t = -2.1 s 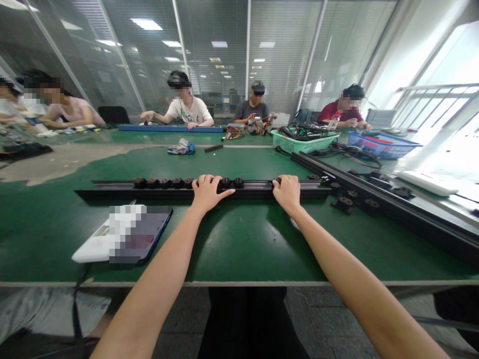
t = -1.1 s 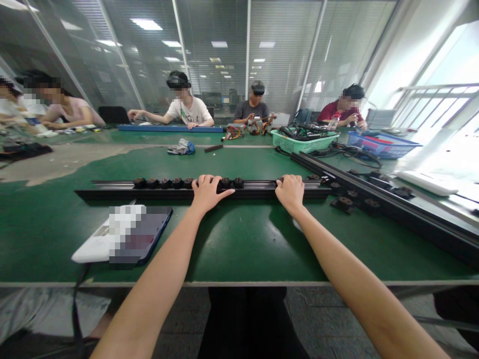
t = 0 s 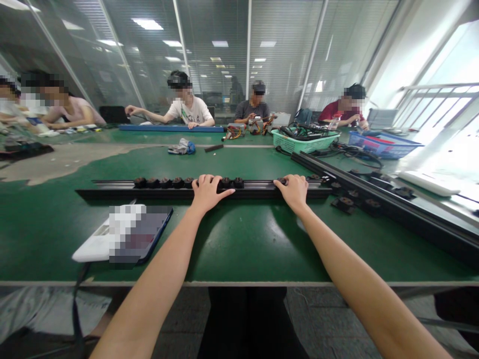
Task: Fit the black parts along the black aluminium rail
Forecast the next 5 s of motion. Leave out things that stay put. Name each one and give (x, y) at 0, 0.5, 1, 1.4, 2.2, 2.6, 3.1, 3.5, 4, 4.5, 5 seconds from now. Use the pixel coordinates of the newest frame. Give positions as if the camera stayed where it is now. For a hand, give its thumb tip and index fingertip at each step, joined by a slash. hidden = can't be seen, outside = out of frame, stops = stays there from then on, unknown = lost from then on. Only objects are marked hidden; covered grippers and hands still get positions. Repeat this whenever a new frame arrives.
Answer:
black plastic socket module: (284, 182) (286, 181) (287, 181) (289, 181) (291, 180) (292, 180) (293, 181) (293, 180) (294, 180) stops
right hand: (277, 180)/(282, 182) (279, 179)/(283, 183) (280, 180)/(285, 182) (282, 179)/(287, 182) (284, 179)/(289, 182) (285, 179)/(289, 182) (287, 179)/(291, 182) (288, 180)/(293, 182) (290, 180)/(295, 182) stops

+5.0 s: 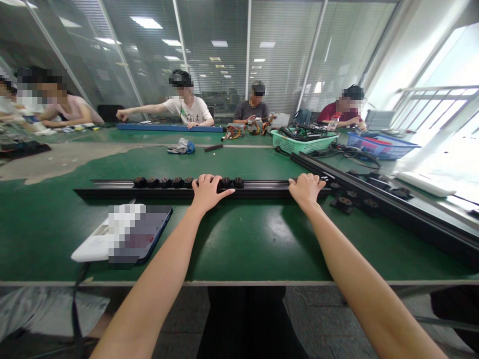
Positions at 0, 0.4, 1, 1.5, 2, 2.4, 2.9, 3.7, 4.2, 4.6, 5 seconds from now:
black plastic socket module: (296, 181) (299, 181) (302, 179) (303, 180) (305, 180) (308, 180) (310, 179) (312, 179) (313, 179) stops
right hand: (293, 180)/(298, 182) (296, 180)/(302, 181) (299, 180)/(306, 181) (300, 181)/(308, 180) (302, 181)/(310, 180) (306, 181)/(313, 180) (308, 181)/(316, 180) (310, 181)/(317, 181) (312, 181)/(320, 180) (314, 181)/(322, 180) (315, 182)/(324, 181)

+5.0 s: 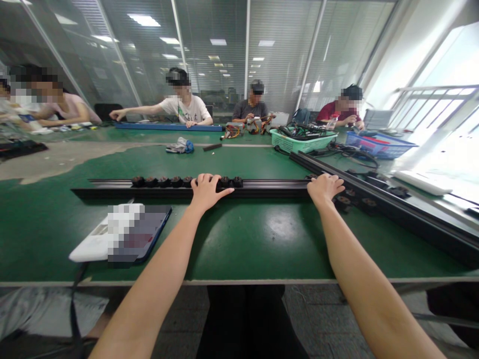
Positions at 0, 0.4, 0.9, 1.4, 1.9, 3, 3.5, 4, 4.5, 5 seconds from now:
black plastic socket module: (315, 178) (316, 178) (319, 179) (323, 178) (327, 179) (336, 183) (336, 181) (339, 186) stops
right hand: (314, 181)/(323, 180) (315, 181)/(323, 180) (318, 180)/(325, 180) (321, 180)/(326, 180) (323, 180)/(330, 180) (339, 184)/(348, 180) (341, 180)/(340, 178) (272, 179)/(271, 175) (233, 183)/(241, 180) (233, 183)/(238, 181)

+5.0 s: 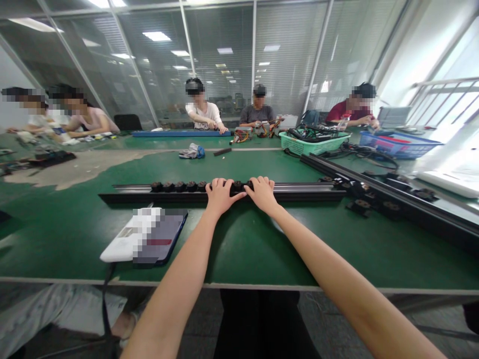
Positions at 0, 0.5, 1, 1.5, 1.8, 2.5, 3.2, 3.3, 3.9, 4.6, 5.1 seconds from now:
black plastic socket module: (249, 185) (250, 185) (252, 185) (253, 185) (254, 185) (256, 185) (258, 184) (259, 184) stops
right hand: (246, 186)/(250, 184) (247, 186)/(249, 186) (249, 186)/(250, 185) (250, 186)/(252, 184) (251, 185)/(253, 184) (252, 185)/(254, 184) (253, 185)/(256, 184) (253, 185)/(256, 184) (254, 185)/(258, 183) stops

